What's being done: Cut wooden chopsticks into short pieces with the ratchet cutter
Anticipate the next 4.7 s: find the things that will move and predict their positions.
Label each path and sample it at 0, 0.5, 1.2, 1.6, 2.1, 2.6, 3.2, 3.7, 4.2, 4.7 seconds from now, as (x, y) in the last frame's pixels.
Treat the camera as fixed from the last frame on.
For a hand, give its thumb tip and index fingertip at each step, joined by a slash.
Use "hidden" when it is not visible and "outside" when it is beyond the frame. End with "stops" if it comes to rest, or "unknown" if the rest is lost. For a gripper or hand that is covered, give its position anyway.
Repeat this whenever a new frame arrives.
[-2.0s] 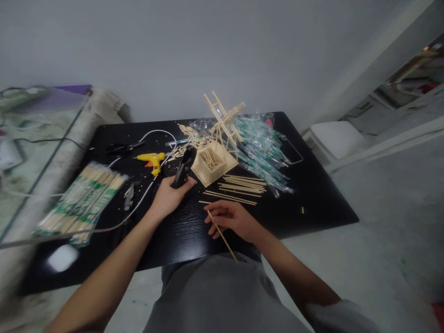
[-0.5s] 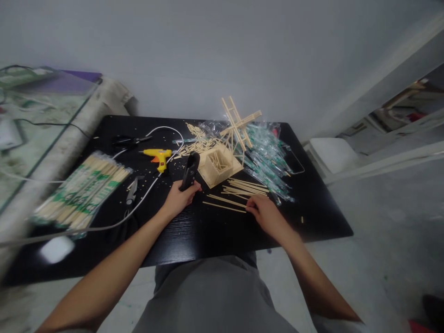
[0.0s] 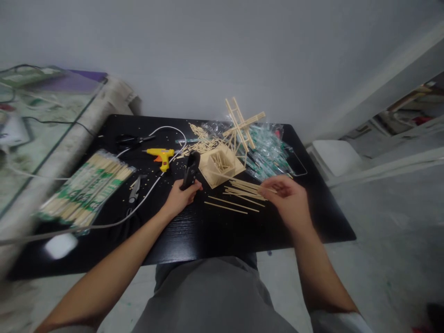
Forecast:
black ratchet cutter: (190, 171) (190, 171) (200, 179) (203, 180) (203, 181) (204, 181) (205, 183) stops
wooden chopstick: (248, 184) (245, 186) (224, 179) (226, 182) (227, 183) (227, 183) (228, 185) stops
left hand: (205, 184)/(200, 189) (203, 182)/(200, 189) (198, 185)/(199, 179) (199, 189)/(200, 183) (200, 189)/(200, 184) (201, 190)/(201, 184) (200, 191)/(197, 193) (200, 193)/(198, 193) (199, 195)/(198, 197) (201, 193)/(201, 194)
right hand: (257, 189)/(264, 186) (241, 166)/(241, 164) (211, 175)/(206, 175) (213, 176)/(210, 184) (213, 178)/(209, 182) (214, 179)/(209, 181) (215, 180)/(211, 183) (214, 181)/(216, 192) (213, 182)/(211, 191) (215, 183)/(214, 185)

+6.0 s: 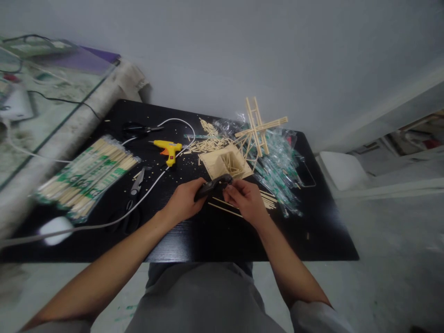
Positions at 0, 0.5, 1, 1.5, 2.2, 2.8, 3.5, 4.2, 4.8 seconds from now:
black ratchet cutter: (214, 186) (214, 186) (200, 181) (193, 173) (184, 162) (196, 171) (212, 182) stops
wooden chopstick: (239, 193) (240, 194) (242, 210) (227, 194) (209, 200) (216, 193) stops
shortened wooden chopstick: (230, 211) (230, 211) (230, 211) (230, 211) (230, 211) (219, 196) stops
left hand: (204, 194)/(207, 193) (207, 195)/(204, 198) (211, 189)/(207, 199) (210, 186)/(209, 189) (205, 175)/(197, 186) unknown
right hand: (223, 183)/(227, 197) (224, 182)/(225, 193) (229, 186)/(226, 182) (253, 192)/(256, 197) (234, 215)/(223, 211) (211, 204)/(210, 200) (208, 204)/(208, 208) (205, 205)/(209, 206) (211, 201)/(207, 201)

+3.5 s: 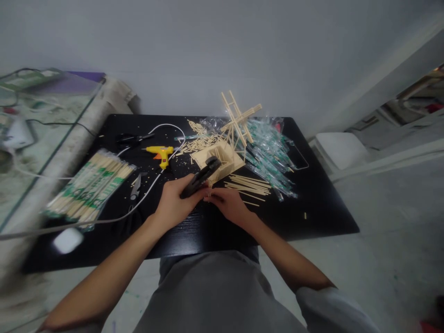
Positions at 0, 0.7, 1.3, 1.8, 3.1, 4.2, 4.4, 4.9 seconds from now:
black ratchet cutter: (201, 177) (201, 176) (200, 176) (192, 186) (183, 185) (196, 199) (197, 199) (200, 200)
wooden chopstick: (209, 187) (209, 189) (208, 187) (206, 187) (201, 191) (213, 205) (215, 205) (223, 216)
shortened wooden chopstick: (211, 188) (210, 189) (210, 188) (209, 192) (211, 201) hidden hidden (220, 208)
left hand: (210, 190)/(207, 186) (210, 189)/(205, 187) (208, 190)/(204, 187) (172, 195)/(177, 173) (166, 193)/(173, 178) (198, 202)/(194, 209) (200, 202)/(194, 209) (201, 203)/(198, 210)
right hand: (204, 199)/(205, 203) (201, 200)/(205, 201) (205, 195)/(201, 196) (203, 195)/(203, 197) (206, 198)/(203, 197) (206, 200)/(207, 207) (210, 200)/(209, 206) (214, 203)/(214, 209)

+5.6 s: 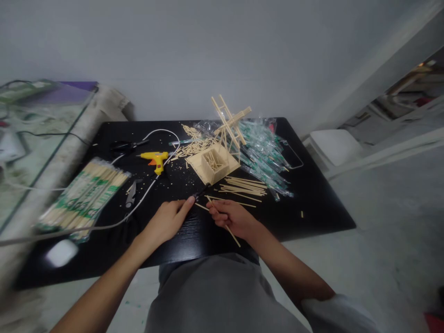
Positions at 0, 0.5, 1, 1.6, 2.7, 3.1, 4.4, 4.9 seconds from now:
black ratchet cutter: (194, 199) (190, 183) (199, 188) (205, 201) (196, 192) (207, 185) (179, 168) (189, 174)
wooden chopstick: (223, 221) (224, 221) (229, 219) (231, 222) (230, 222) (226, 216) (247, 199) (250, 199)
left hand: (194, 198)/(188, 218) (206, 196)/(204, 198) (202, 196)/(202, 195) (190, 210)/(192, 199) (200, 199)/(194, 208) (215, 199)/(212, 202) (197, 180)/(194, 181) (205, 188)/(202, 188)
right hand: (209, 202)/(208, 207) (211, 202)/(206, 208) (215, 200)/(209, 206) (219, 201)/(216, 208) (218, 203)/(212, 200) (217, 205)/(215, 207) (232, 199)/(229, 198) (230, 197)/(225, 199)

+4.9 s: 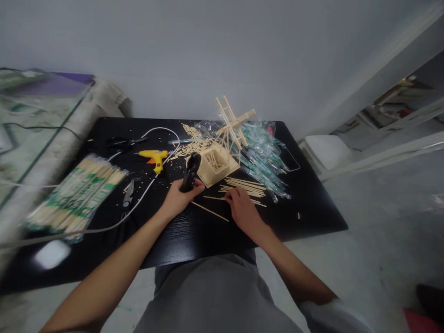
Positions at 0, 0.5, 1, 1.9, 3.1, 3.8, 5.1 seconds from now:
black ratchet cutter: (190, 173) (200, 180) (173, 161) (198, 177) (212, 191) stops
wooden chopstick: (227, 200) (227, 200) (229, 201) (245, 216) (237, 197) stops
left hand: (206, 188)/(202, 188) (202, 190)/(200, 192) (181, 169)/(179, 171) (199, 183)/(196, 186) (209, 198)/(205, 193) (200, 198)/(201, 198) (206, 199)/(207, 196)
right hand: (229, 198)/(224, 200) (213, 201)/(212, 198) (237, 203)/(230, 202) (227, 191)/(231, 188) (222, 189)/(222, 201) (221, 189)/(221, 202) (222, 189)/(225, 205)

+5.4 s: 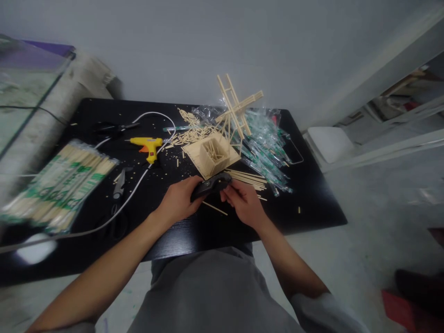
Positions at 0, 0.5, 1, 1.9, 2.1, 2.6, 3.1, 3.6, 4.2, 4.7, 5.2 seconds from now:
black ratchet cutter: (211, 186) (212, 185) (211, 185) (211, 185) (211, 185) (210, 186) (206, 182) (186, 173) (170, 163) (156, 154) (181, 156)
wooden chopstick: (237, 192) (238, 192) (237, 192) (237, 193) (237, 192) (236, 193) (232, 203) (234, 207) (218, 181) (192, 192) (203, 190)
shortened wooden chopstick: (210, 205) (210, 205) (210, 205) (210, 205) (210, 205) (210, 205) (210, 205) (210, 205) (210, 205) (203, 204) (208, 189)
left hand: (204, 192)/(205, 187) (202, 192)/(203, 191) (199, 192)/(199, 193) (199, 193)/(200, 194) (199, 192)/(200, 193) (200, 194)/(205, 190) (207, 191)/(201, 196) (196, 171)/(202, 179) (190, 172)/(192, 175) (184, 164)/(180, 173) (197, 167)/(192, 175)
right hand: (222, 183)/(224, 200) (222, 183)/(223, 198) (221, 183)/(219, 194) (221, 184)/(222, 196) (221, 183)/(221, 194) (221, 184)/(219, 195) (220, 184)/(216, 192) (224, 184)/(217, 179) (241, 182)/(245, 188) (210, 207)/(204, 202) (208, 196)/(207, 198)

